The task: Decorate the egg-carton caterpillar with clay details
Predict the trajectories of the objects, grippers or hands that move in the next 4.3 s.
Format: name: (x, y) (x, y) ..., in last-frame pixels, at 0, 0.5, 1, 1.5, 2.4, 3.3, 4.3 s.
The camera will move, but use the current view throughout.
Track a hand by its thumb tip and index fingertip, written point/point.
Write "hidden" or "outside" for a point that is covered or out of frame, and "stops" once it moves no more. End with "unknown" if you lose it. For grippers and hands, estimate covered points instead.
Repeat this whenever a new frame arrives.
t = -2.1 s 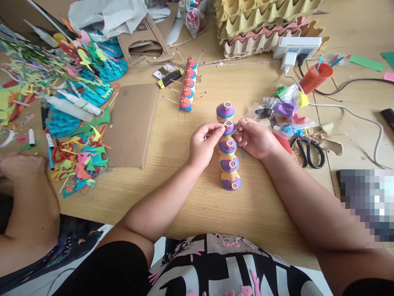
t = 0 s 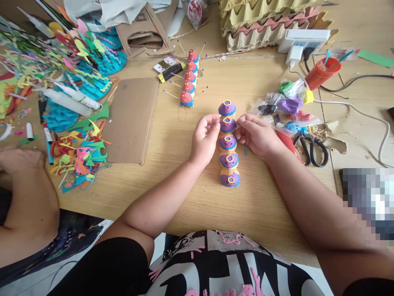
left hand: (224, 120)/(218, 118) (225, 124)/(221, 116) (223, 123)/(221, 116) (234, 130)/(235, 125) (230, 128)/(234, 123) (230, 128)/(231, 126) (229, 125)/(229, 126)
right hand: (234, 116)/(240, 125) (231, 124)/(239, 132) (239, 114)/(243, 127) (234, 123)/(236, 134) (235, 125)/(236, 133) (232, 127)/(234, 131) (237, 118)/(242, 123)

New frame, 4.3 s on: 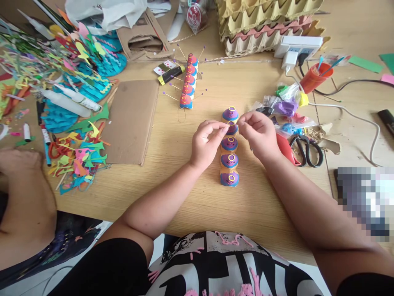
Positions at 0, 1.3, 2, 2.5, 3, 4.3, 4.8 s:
thin wooden toothpick: (241, 122) (250, 113) (243, 115) (236, 122) (229, 129) (234, 128) (234, 128)
left hand: (228, 127)/(228, 127) (224, 120)/(219, 124) (217, 116)/(219, 126) (221, 120)/(222, 129) (228, 123)/(226, 130) (226, 129)/(223, 120) (224, 131)/(224, 120)
right hand: (236, 120)/(240, 125) (247, 112)/(250, 108) (240, 114)/(240, 116) unknown

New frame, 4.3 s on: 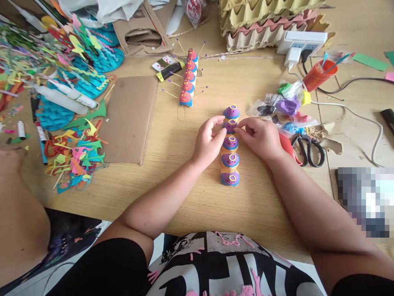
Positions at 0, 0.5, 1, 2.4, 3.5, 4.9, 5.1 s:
thin wooden toothpick: (235, 127) (234, 127) (244, 122) (244, 121) (235, 124) (246, 120) (235, 121)
left hand: (227, 128)/(224, 118) (225, 130)/(225, 119) (225, 129)/(224, 119) (227, 128)/(225, 119) (232, 131)/(231, 127) (229, 123)/(228, 124) (230, 124)/(229, 124)
right hand: (235, 129)/(236, 131) (235, 129)/(236, 130) (235, 121)/(241, 125) (249, 109)/(248, 110) (235, 125)/(235, 131) (247, 110)/(249, 118) (236, 123)/(238, 117)

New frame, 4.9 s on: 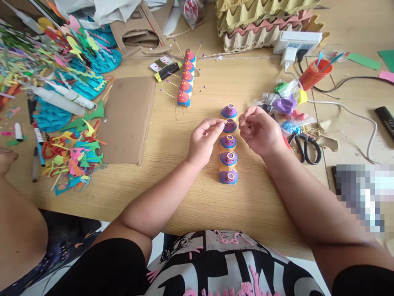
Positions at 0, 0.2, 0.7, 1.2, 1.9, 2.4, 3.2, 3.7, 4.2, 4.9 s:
purple egg-carton caterpillar: (228, 144) (228, 144) (228, 144) (228, 144) (228, 144) (227, 152) (227, 152) (228, 152) (228, 155) (229, 156)
thin wooden toothpick: (243, 118) (232, 120) (230, 125) (237, 115) (238, 116) (239, 116) (236, 120) hidden hidden hidden
left hand: (227, 122)/(225, 123) (227, 122)/(226, 123) (226, 125)/(229, 125) (216, 119)/(224, 119) (218, 121)/(221, 110) stops
right hand: (244, 109)/(246, 116) (233, 121)/(235, 116) (226, 132)/(227, 125) (238, 114)/(238, 118) (237, 111)/(243, 117) (237, 111)/(243, 118) (235, 117)/(238, 120) (238, 119)/(238, 122) (233, 119)/(239, 123) (230, 124)/(237, 126)

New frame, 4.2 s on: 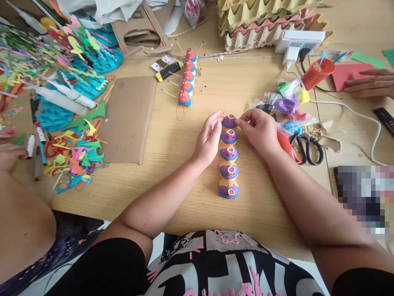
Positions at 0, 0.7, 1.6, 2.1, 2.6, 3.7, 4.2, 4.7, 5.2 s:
thin wooden toothpick: hidden hidden hidden hidden hidden (249, 113) (257, 104) (256, 105) (253, 109)
right hand: (235, 119)/(240, 123) (231, 124)/(238, 126) (230, 124)/(240, 126) (235, 113)/(240, 124) (240, 111)/(238, 125) (249, 109)/(246, 115) (252, 104)/(259, 102) (259, 97)/(255, 104) (252, 103)/(255, 114)

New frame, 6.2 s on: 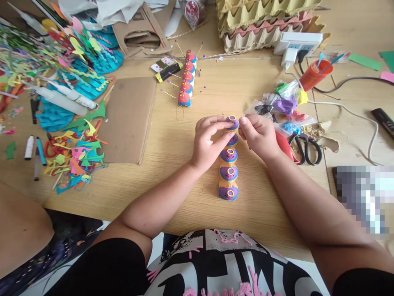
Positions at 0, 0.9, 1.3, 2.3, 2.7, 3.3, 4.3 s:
thin wooden toothpick: hidden hidden (248, 112) (231, 124) (232, 124) hidden hidden
left hand: (234, 132)/(232, 124) (229, 129)/(229, 130) (224, 126)/(223, 125) (228, 126)/(229, 126) (230, 127)/(227, 127) (221, 120)/(219, 123) (220, 122)/(218, 121)
right hand: (239, 118)/(246, 136) (231, 123)/(235, 131) (250, 103)/(252, 112) (226, 129)/(228, 122) (224, 130)/(228, 125) (241, 116)/(246, 129) (238, 105)/(244, 126)

